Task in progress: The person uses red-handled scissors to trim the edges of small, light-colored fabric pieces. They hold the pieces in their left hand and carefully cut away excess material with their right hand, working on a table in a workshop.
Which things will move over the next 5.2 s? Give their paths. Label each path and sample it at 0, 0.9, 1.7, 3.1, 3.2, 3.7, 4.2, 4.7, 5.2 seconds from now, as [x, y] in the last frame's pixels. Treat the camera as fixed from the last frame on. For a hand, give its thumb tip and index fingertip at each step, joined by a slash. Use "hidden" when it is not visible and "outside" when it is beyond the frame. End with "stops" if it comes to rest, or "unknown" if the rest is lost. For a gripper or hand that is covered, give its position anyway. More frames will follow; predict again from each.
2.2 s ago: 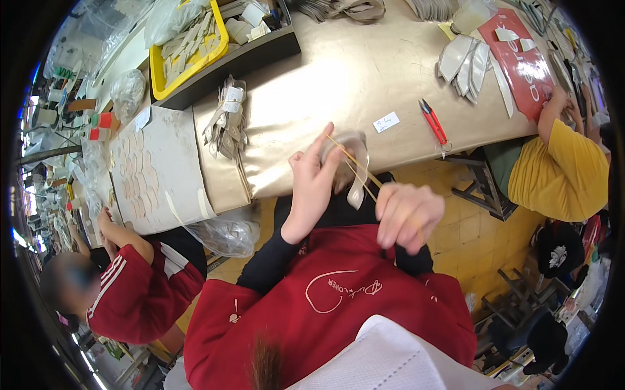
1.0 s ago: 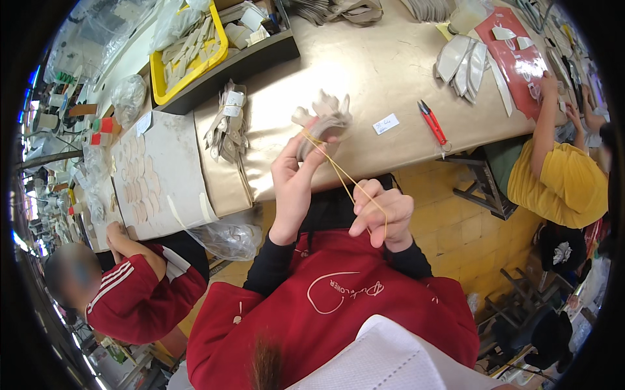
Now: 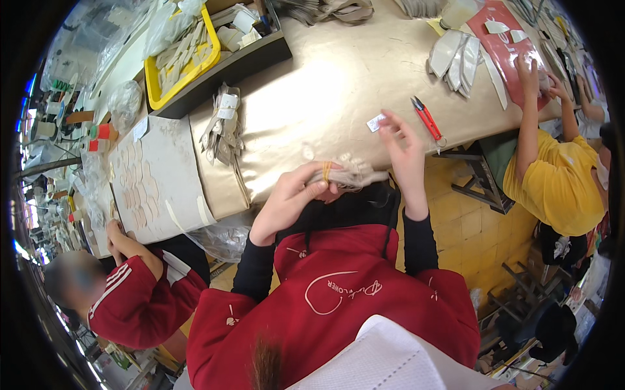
bundle of beige fabric pieces: [344, 175] [325, 179] [334, 191] [347, 156] [347, 148] [365, 176] [380, 200] [366, 213] [335, 135]
yellow rubber band: [326, 172] [310, 146] [332, 160] [349, 159] [348, 161] [372, 168] [375, 194] [345, 205] [310, 119]
small white paper label: [377, 122] [322, 149] [332, 168] [342, 167] hidden hidden hidden [352, 207] [308, 121]
left hand: [328, 185]/[339, 167] [310, 154]/[316, 134] [319, 171]/[336, 151] [344, 173]/[350, 144] [342, 172]/[350, 142] [352, 187]/[359, 164] [341, 181]/[346, 169] [320, 188]/[322, 167] [290, 135]/[302, 128]
right hand: [381, 129]/[385, 112] [335, 150]/[336, 149] [340, 157]/[331, 154] [356, 163]/[360, 154] [350, 168]/[359, 163] [380, 164]/[381, 166] [368, 210]/[373, 189] [357, 218]/[366, 190] [430, 177]/[435, 159]

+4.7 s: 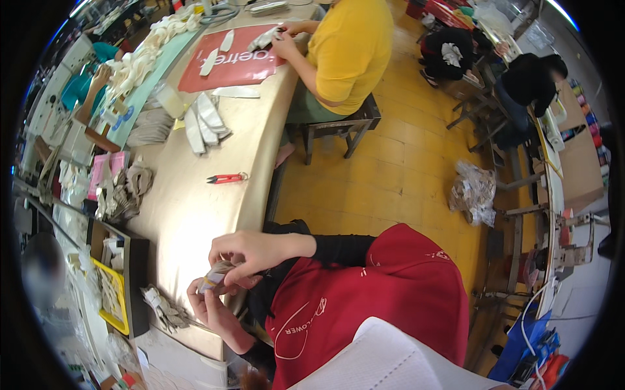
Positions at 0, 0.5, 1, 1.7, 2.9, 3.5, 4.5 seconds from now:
bundle of beige fabric pieces: [217, 276] [205, 251] [207, 254] [210, 250] [218, 264] [217, 252] [225, 259]
yellow rubber band: [208, 284] [188, 259] [188, 260] hidden hidden hidden hidden
small white paper label: [212, 281] [188, 261] [191, 258] hidden hidden [227, 270] [233, 284]
red-handled scissors: [226, 178] [226, 178] [226, 178] [237, 172] [242, 250] [232, 244] [220, 243]
left hand: [205, 288]/[199, 278] [193, 278]/[197, 266] [200, 289]/[199, 279] [195, 254]/[187, 246] [228, 277]/[215, 276] [232, 268]/[207, 262] [215, 259]/[206, 251]
right hand: [228, 281]/[218, 264] [255, 204]/[245, 193] [242, 186]/[236, 178] [242, 178]/[238, 170] [233, 258]/[233, 265] [225, 265]/[231, 256] [219, 245]/[207, 240]

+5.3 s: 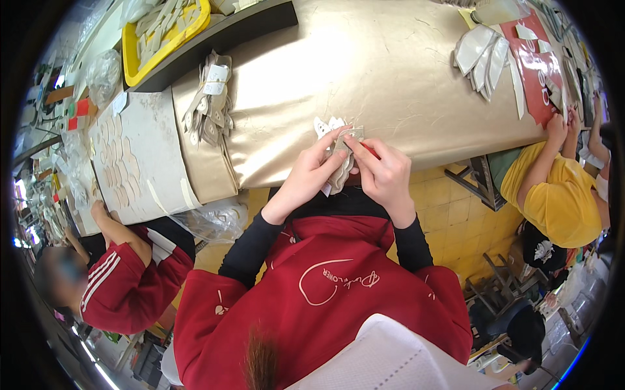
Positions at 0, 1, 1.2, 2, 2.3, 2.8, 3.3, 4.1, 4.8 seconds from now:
red-handled scissors: [367, 149] [361, 144] [366, 146] [385, 156] [385, 148] [391, 146] [394, 151] [398, 154] [365, 150]
left hand: [345, 151]/[347, 127] [341, 153]/[342, 121] [340, 150]/[343, 122] [345, 152]/[357, 145] [346, 150]/[353, 145] [327, 130]/[334, 135] [340, 146]/[339, 133] [350, 160]/[343, 133] [348, 156]/[333, 129]
right hand: [360, 157]/[346, 136] [362, 153]/[347, 137] [374, 146]/[364, 130] [365, 148]/[367, 143] [372, 139]/[369, 143] [377, 138]/[375, 140] [378, 147]/[376, 151] [386, 149]/[386, 130] [361, 159]/[357, 141]

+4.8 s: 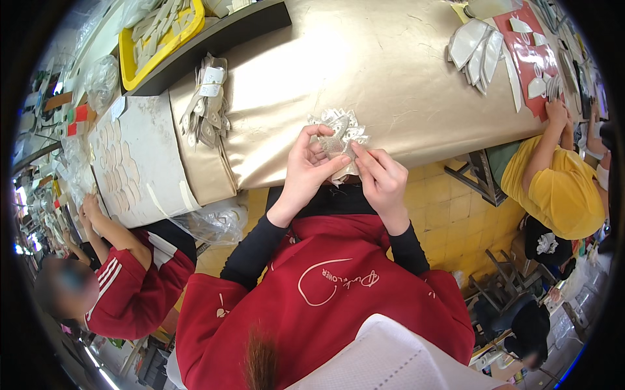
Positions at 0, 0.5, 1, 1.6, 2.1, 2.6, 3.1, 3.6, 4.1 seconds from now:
bundle of beige fabric pieces: [339, 142] [339, 142] [339, 140] [349, 146] [350, 143] [348, 143] [346, 142] [351, 144] [355, 146]
red-handled scissors: [362, 151] [359, 151] [365, 151] [399, 155] [416, 159] [367, 153] [371, 149] [382, 148] [398, 144]
left hand: [346, 158]/[330, 131] [346, 156]/[326, 135] [340, 150]/[324, 133] [349, 154]/[335, 129] [352, 151]/[340, 129] [347, 147]/[345, 128] stops
right hand: [358, 160]/[354, 142] [357, 159]/[352, 139] [359, 159]/[351, 144] [378, 152]/[383, 132] [395, 154]/[403, 132] [365, 156]/[359, 133] [365, 155]/[353, 136] [375, 147]/[376, 129] [383, 138]/[383, 136]

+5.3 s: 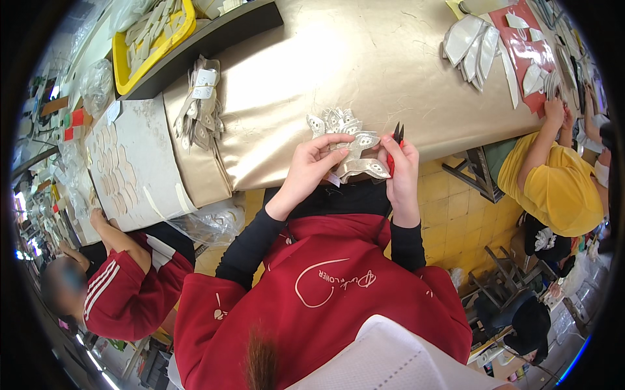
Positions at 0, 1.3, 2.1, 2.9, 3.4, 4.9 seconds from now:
red-handled scissors: [395, 146] [398, 157] [376, 159] [369, 152] [368, 155] [393, 157]
left hand: [346, 150]/[352, 139] [344, 150]/[350, 138] [350, 164]/[351, 136] [348, 165]/[349, 136] [348, 164]/[348, 134] [348, 164]/[354, 154]
right hand: [384, 137]/[382, 139] [378, 156]/[378, 144] [368, 155]/[364, 134] [367, 156]/[356, 139] [366, 155]/[359, 137] [378, 148]/[378, 131]

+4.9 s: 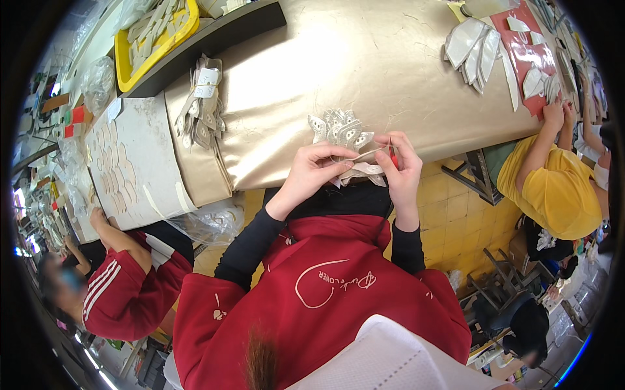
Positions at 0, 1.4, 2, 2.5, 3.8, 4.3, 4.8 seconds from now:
red-handled scissors: [394, 158] [373, 152] [395, 149] [392, 154] [366, 153] [372, 149] [391, 149]
left hand: [349, 165]/[354, 155] [357, 173]/[348, 133] [358, 173]/[350, 133] [358, 172]/[352, 142] [356, 170]/[349, 129] stops
right hand: [378, 150]/[378, 132] [367, 158]/[354, 142] [383, 143]/[389, 125] [372, 142]/[369, 136] [365, 157]/[357, 136] [368, 158]/[353, 140] [385, 146]/[381, 127]

